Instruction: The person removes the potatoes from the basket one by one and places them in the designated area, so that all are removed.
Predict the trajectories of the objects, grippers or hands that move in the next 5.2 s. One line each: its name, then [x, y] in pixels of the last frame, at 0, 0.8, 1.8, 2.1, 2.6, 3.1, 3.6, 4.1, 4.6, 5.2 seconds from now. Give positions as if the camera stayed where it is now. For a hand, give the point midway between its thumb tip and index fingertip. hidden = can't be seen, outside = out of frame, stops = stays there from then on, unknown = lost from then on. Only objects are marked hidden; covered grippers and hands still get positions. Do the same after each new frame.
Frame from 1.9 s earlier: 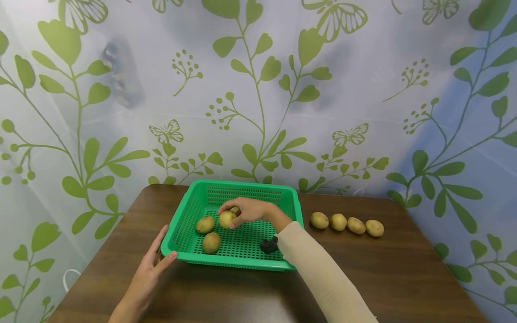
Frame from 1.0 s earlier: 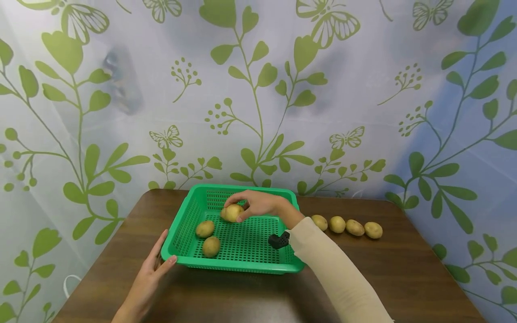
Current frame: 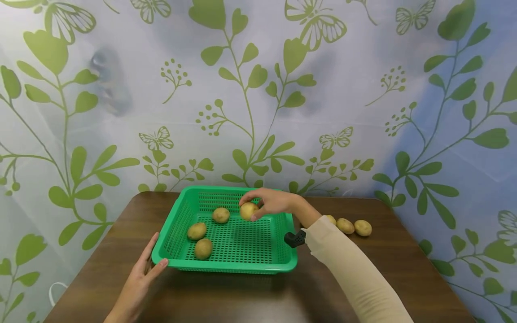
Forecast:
pale yellow potato: [249, 211] [267, 212] [293, 213] [303, 217] [308, 229] [312, 239] stops
right hand: [248, 214] [267, 215] [293, 215] [303, 219] [309, 231] [314, 240] [315, 244] [315, 243] [320, 241] [317, 234]

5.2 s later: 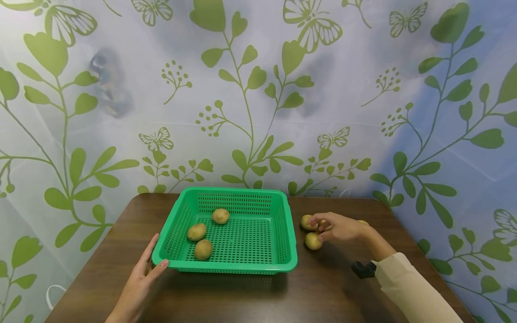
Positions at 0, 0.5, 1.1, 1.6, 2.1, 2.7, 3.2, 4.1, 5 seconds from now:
right hand: [316, 232] [306, 227] [288, 214] [273, 208] [253, 209] [230, 213] [218, 212] [221, 219] [221, 218]

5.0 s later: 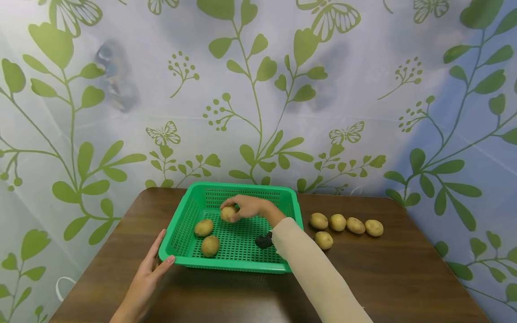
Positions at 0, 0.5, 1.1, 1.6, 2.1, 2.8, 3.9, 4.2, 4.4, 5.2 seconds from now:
oval tan potato: [229, 214] [228, 211] [228, 208] [236, 207] [250, 207] [269, 208] [295, 207] [305, 208] [311, 209] [327, 218]
right hand: [228, 215] [227, 212] [227, 210] [235, 209] [249, 209] [269, 211] [294, 208] [304, 208] [310, 211] [327, 219]

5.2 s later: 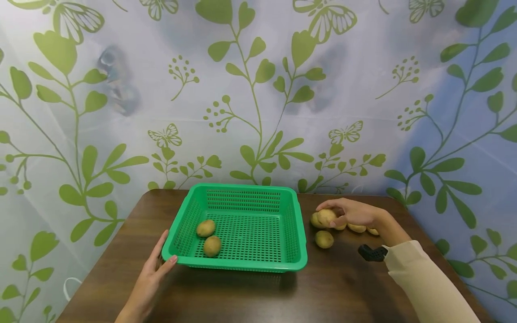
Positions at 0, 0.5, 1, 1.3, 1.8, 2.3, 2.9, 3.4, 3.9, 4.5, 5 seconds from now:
oval tan potato: [326, 217] [336, 225] [344, 236] [345, 240] stops
right hand: [327, 218] [337, 225] [344, 235] [345, 240] [345, 240] [347, 237] [344, 229] [337, 223] [327, 219] [316, 215] [304, 210]

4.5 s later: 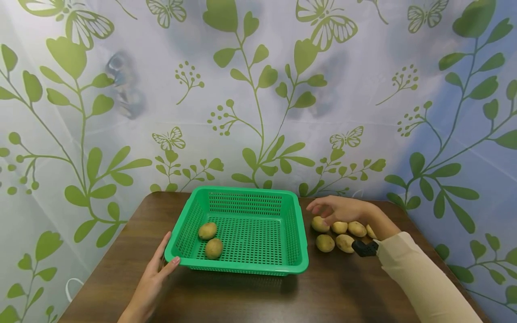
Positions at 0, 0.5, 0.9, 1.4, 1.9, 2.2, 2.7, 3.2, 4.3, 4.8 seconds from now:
round brownish potato: [214, 249] [214, 249] [214, 249] [214, 249] [214, 249] [214, 249] [214, 249] [214, 249] [220, 240] [224, 228]
right hand: [317, 218] [306, 213] [292, 213] [272, 220] [254, 226] [242, 229] [224, 233] [215, 246] [220, 243] [224, 231]

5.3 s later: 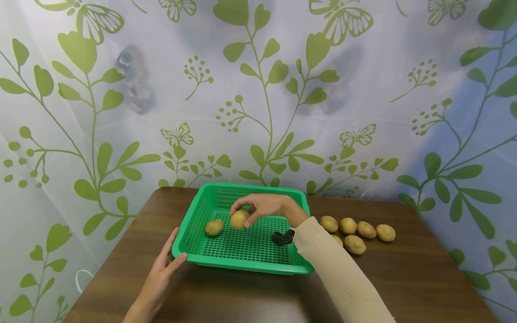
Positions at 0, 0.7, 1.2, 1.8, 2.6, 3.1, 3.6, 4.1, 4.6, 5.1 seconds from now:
round brownish potato: [240, 220] [251, 219] [263, 216] [277, 215] [300, 215] [313, 216] [325, 220] [338, 226] [347, 231] [359, 238]
right hand: [240, 223] [251, 223] [264, 220] [277, 218] [301, 216] [315, 217] [326, 220] [339, 226] [349, 233] [362, 237]

